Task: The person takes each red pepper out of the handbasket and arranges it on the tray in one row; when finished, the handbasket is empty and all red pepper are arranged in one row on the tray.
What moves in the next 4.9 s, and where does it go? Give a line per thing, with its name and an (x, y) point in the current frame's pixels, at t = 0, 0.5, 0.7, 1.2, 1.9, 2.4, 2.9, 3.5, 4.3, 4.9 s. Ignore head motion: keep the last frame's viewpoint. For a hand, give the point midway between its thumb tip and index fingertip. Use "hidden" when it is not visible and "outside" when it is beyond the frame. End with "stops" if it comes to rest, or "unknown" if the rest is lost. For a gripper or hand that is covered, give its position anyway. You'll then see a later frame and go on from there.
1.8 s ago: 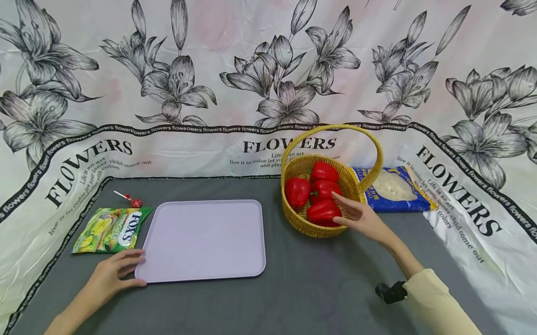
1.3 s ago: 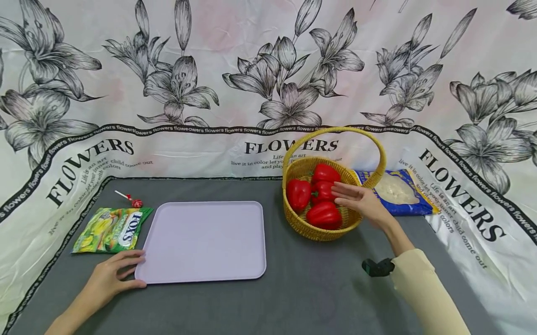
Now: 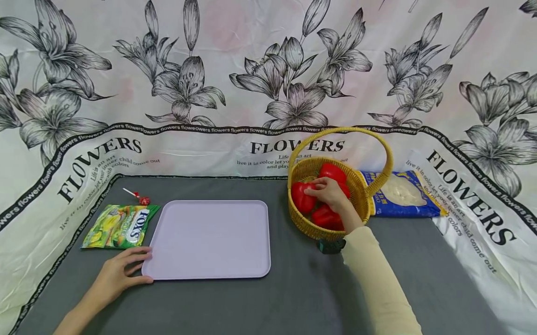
red bell pepper: (304, 197) (305, 198) (305, 199) (306, 198) (310, 197) (313, 196) (312, 197) (314, 197) (295, 196) (263, 202)
right hand: (313, 186) (312, 191) (312, 193) (313, 193) (320, 192) (322, 192) (320, 192) (324, 192) (306, 191) (273, 196)

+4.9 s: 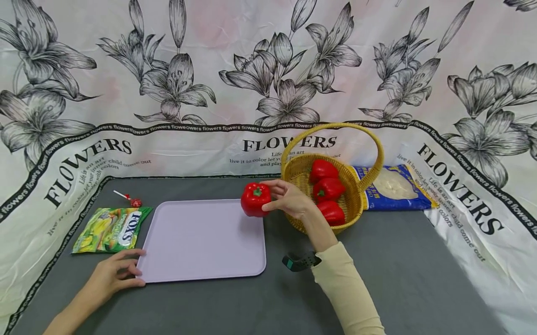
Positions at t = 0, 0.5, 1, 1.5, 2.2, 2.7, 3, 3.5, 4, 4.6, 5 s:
red bell pepper: (256, 200) (228, 203) (204, 202) (187, 201) (170, 202) (165, 201) stops
right hand: (266, 194) (237, 197) (215, 195) (198, 195) (181, 195) (176, 195) (174, 195) (173, 193) (196, 189) (245, 186) (298, 184)

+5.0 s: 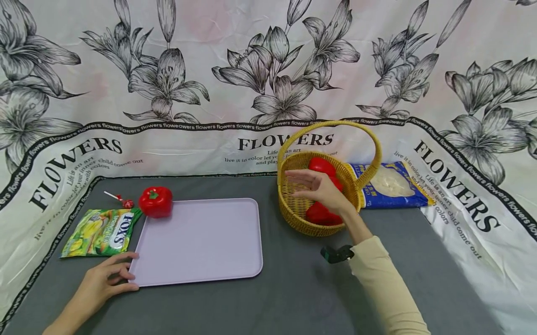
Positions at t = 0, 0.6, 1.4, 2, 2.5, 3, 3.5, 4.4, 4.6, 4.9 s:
red bell pepper: (336, 185) (325, 189) (318, 185) (311, 187) (312, 188) (318, 185) (309, 183) (253, 196) (241, 199) (228, 202)
right hand: (295, 183) (329, 184) (325, 182) (318, 184) (321, 184) (327, 181) (319, 179) (265, 189) (253, 191) (239, 195)

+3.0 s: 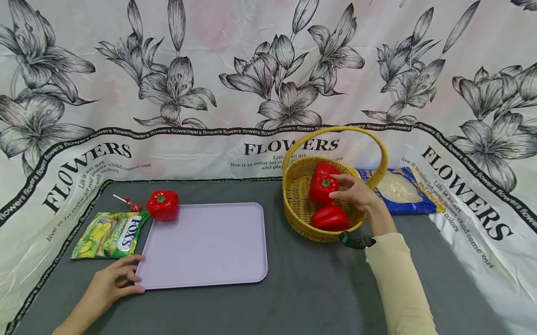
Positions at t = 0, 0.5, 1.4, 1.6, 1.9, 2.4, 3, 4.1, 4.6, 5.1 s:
red bell pepper: (323, 190) (314, 187) (258, 200) (246, 203) (233, 206) (218, 202) (201, 204) (192, 203) stops
right hand: (332, 186) (325, 183) (270, 193) (258, 195) (244, 199) (228, 194) (210, 195) (201, 195) (200, 196) (219, 196)

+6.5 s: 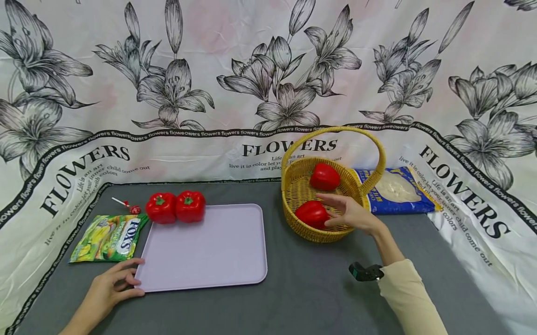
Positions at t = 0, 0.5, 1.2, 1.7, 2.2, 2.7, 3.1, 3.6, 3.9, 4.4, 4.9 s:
red bell pepper: (313, 214) (308, 210) (308, 210) (307, 210) (307, 211) (311, 213) (314, 213) (318, 208) (316, 203) (278, 203) (242, 209)
right hand: (325, 208) (319, 206) (316, 206) (315, 208) (316, 204) (320, 207) (323, 208) (328, 202) (325, 198) (288, 197) (250, 202)

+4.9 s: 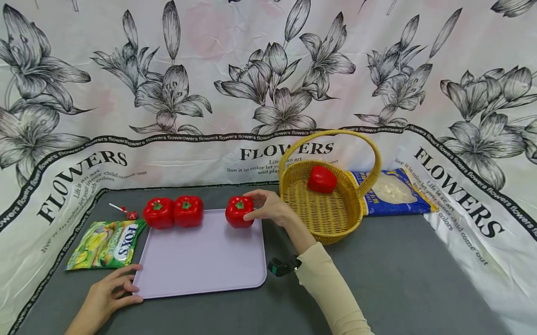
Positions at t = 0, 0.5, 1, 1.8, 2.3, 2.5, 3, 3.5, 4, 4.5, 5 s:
red bell pepper: (240, 212) (225, 208) (215, 209) stops
red bell pepper: (322, 180) (322, 180) (322, 180) (322, 180) (322, 180) (322, 180) (321, 179) (320, 179) (322, 179) (326, 184) (322, 194)
right hand: (248, 205) (233, 202) (224, 202) (229, 200) (279, 194) (306, 183) (325, 170) (325, 172) (328, 172) (335, 178) (329, 188)

